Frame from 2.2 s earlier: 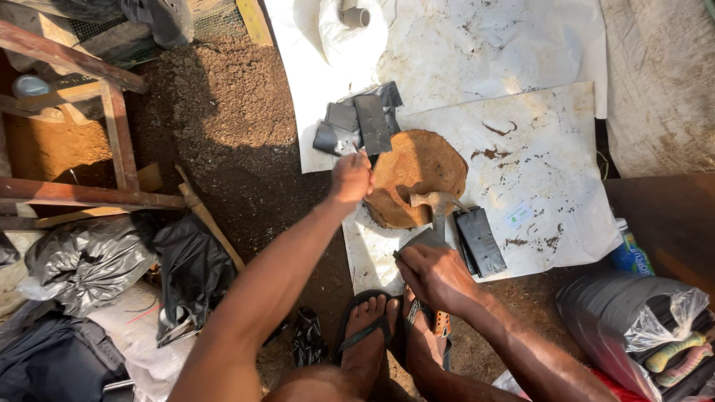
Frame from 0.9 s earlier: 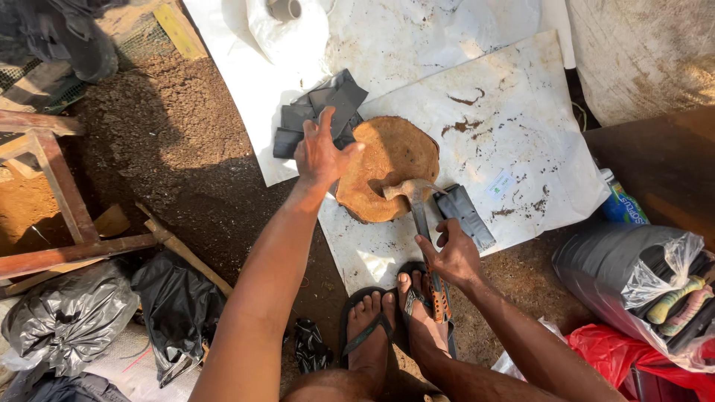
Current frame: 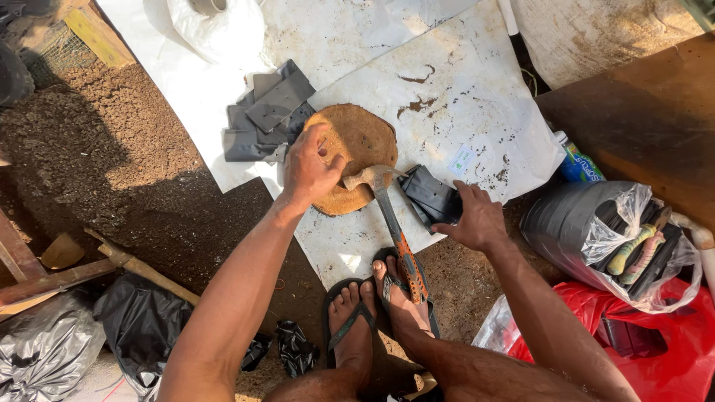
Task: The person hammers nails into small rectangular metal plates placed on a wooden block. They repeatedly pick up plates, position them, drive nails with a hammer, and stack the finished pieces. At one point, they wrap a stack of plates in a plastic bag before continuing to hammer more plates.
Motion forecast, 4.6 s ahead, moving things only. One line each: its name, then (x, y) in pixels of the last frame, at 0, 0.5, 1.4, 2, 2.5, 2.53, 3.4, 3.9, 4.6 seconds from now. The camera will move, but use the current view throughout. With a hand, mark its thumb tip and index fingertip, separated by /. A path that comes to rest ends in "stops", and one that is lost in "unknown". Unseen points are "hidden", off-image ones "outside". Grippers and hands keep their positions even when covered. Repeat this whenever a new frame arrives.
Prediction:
claw hammer with orange and black handle: (394, 229) (394, 229) (394, 229) (394, 229) (394, 229) (394, 229) (394, 229) (394, 229) (407, 242)
folded black plastic piece: (431, 192) (449, 185) (351, 153) (363, 153) (363, 151) (363, 152) (357, 152) (358, 168) (334, 160)
left hand: (340, 155)/(326, 124) (371, 159)/(362, 135) (342, 165)/(332, 143) (345, 165)/(336, 149) (333, 163)/(331, 154) (332, 163)/(331, 154) (321, 166)/(317, 172) (357, 193)/(344, 165) (320, 173)/(323, 164)
right hand: (435, 229)/(460, 184) (453, 211)/(473, 192) (375, 161)/(373, 143) (386, 152)/(384, 142) (387, 152)/(385, 144) (387, 153)/(385, 145) (385, 144)/(385, 140) (374, 167)/(368, 162) (396, 241)/(404, 238)

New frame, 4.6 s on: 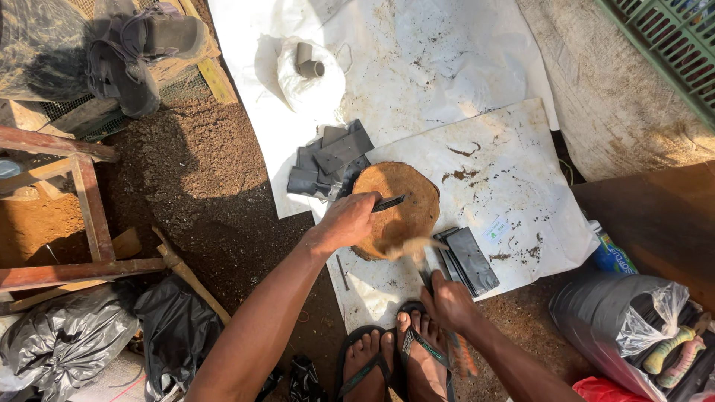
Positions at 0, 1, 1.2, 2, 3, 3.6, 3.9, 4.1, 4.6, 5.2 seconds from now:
claw hammer with orange and black handle: (436, 295) (446, 331) stops
folded black plastic piece: (380, 205) (401, 220) (401, 216) (401, 214) (387, 218) (385, 220) (381, 220) (380, 220) (390, 213) (399, 216)
long metal nail: (342, 272) (342, 272) (342, 272) (342, 272) (342, 272) (342, 272) (342, 272) (352, 258) (375, 226) (400, 192)
left hand: (371, 213)/(374, 206) (386, 225)/(382, 218) (378, 222)/(382, 214) (371, 228)/(383, 210) (372, 221)/(369, 205) (368, 223)/(354, 199) (339, 233)/(333, 232) (344, 269)/(332, 270) (390, 235)/(390, 238) (395, 202)/(390, 194)
right hand: (424, 292)/(432, 291) (416, 221)/(409, 211) (424, 219)/(415, 209) (423, 219)/(427, 204) (411, 216)/(415, 221) (409, 217)/(419, 220) stops

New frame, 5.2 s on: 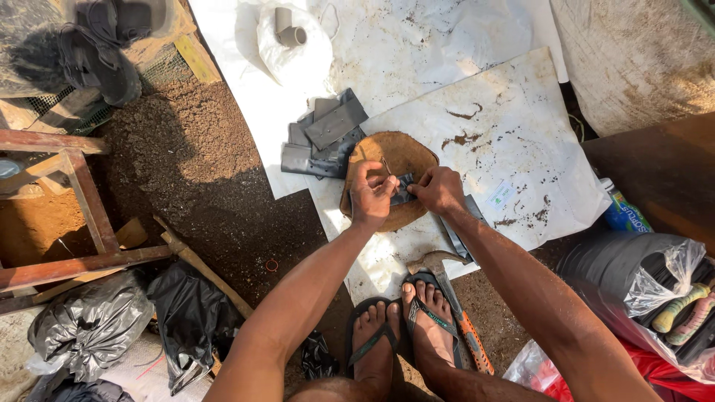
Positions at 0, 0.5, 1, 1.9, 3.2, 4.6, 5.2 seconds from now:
claw hammer with orange and black handle: (454, 304) (454, 304) (454, 304) (454, 304) (458, 288) (454, 235) (459, 242)
folded black plastic piece: (398, 190) (396, 191) (395, 190) (395, 188) (376, 199) stops
long metal nail: (387, 168) (394, 177) (398, 181) (395, 182) (393, 189) hidden hidden
left hand: (391, 177)/(385, 168) (394, 177)/(396, 169) (394, 180)/(396, 176) (392, 180)/(396, 177) (393, 195)/(402, 188) stops
right hand: (409, 188)/(424, 191) (409, 189)/(424, 190) (409, 188)/(423, 190) (413, 190)/(423, 190) (449, 285)/(448, 283) (439, 228)/(447, 226) (444, 232)/(448, 230)

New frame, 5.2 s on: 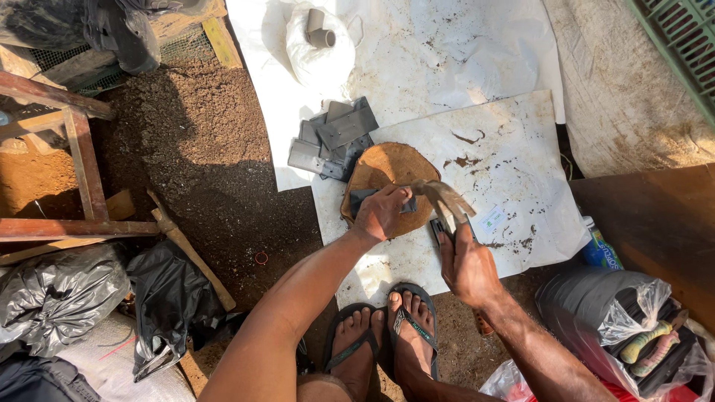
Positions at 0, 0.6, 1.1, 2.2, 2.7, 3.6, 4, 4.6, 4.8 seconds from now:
claw hammer with orange and black handle: (460, 248) (462, 240) (457, 284) (441, 307) stops
folded black plastic piece: (382, 201) (382, 200) (374, 179) (387, 255) (410, 211) (410, 215) (385, 178) (338, 145) (345, 146)
left hand: (398, 200)/(405, 195) (395, 202)/(407, 190) (361, 159)/(370, 162) (383, 187)/(387, 198) (399, 220)/(397, 204) (399, 227)/(399, 210) (371, 192)/(371, 181) (330, 154)/(319, 139) (339, 157)/(316, 144)
right hand: (447, 237)/(450, 236) (445, 231)/(457, 230) (436, 274)/(443, 282) (404, 257)/(405, 255) (446, 209)/(433, 206) (430, 214)/(426, 211) (451, 217)/(447, 212) (483, 228)/(486, 225) (474, 250)/(499, 232)

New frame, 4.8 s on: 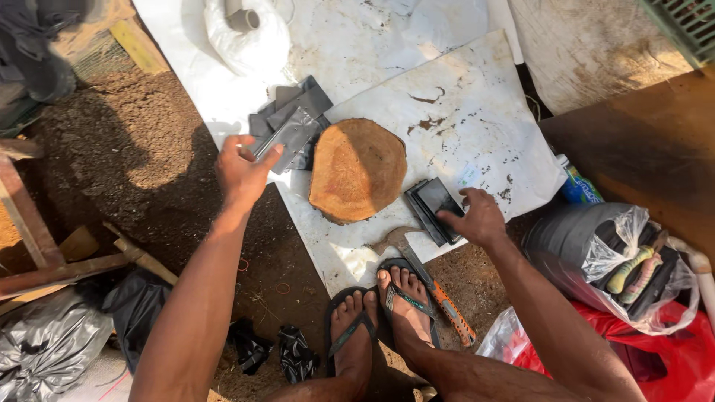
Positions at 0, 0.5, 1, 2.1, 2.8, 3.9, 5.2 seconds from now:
folded black plastic piece: (440, 202) (449, 200) (404, 196) (370, 180) (355, 173) (366, 170) (354, 172)
long metal nail: hidden (323, 160) hidden hidden (317, 171) (356, 150) (374, 158)
left hand: (282, 151)/(255, 143) (368, 191)/(347, 179) (386, 209)/(382, 169) (346, 185)/(338, 178) (335, 180)/(321, 184) (367, 156)/(366, 150) (369, 162)/(372, 158)
right hand: (442, 215)/(464, 191) (448, 222)/(467, 209) (420, 199)/(423, 196) (401, 182)/(401, 179) (387, 167)/(392, 165) stops

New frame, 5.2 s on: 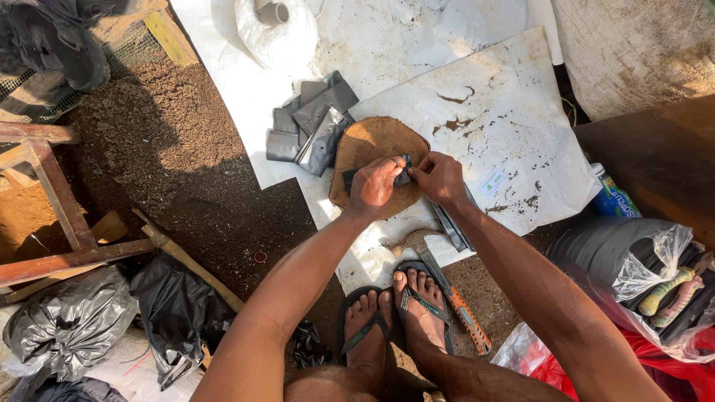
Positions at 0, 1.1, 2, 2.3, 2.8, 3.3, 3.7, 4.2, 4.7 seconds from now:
claw hammer with orange and black handle: (442, 283) (462, 252) (480, 213) (465, 215) (452, 213) (448, 285) (432, 287) stops
folded black plastic piece: (380, 175) (376, 178) (375, 179) (371, 182) (369, 182) (351, 171) (353, 187) (376, 242) (387, 231)
left hand: (397, 168)/(400, 163) (392, 177)/(403, 167) (389, 179)/(400, 167) (389, 182)/(399, 168) (386, 179)/(398, 171) (338, 149)/(346, 137) (351, 154)/(361, 155) (396, 202)/(388, 213) (381, 208)/(373, 208)
right hand: (411, 172)/(421, 176) (450, 250)/(445, 245) (458, 204)/(454, 207) (447, 208)/(453, 200) (442, 208)/(448, 209) (430, 269)/(433, 284) (407, 269)/(428, 270) (383, 239)/(387, 234) (397, 222)/(400, 216)

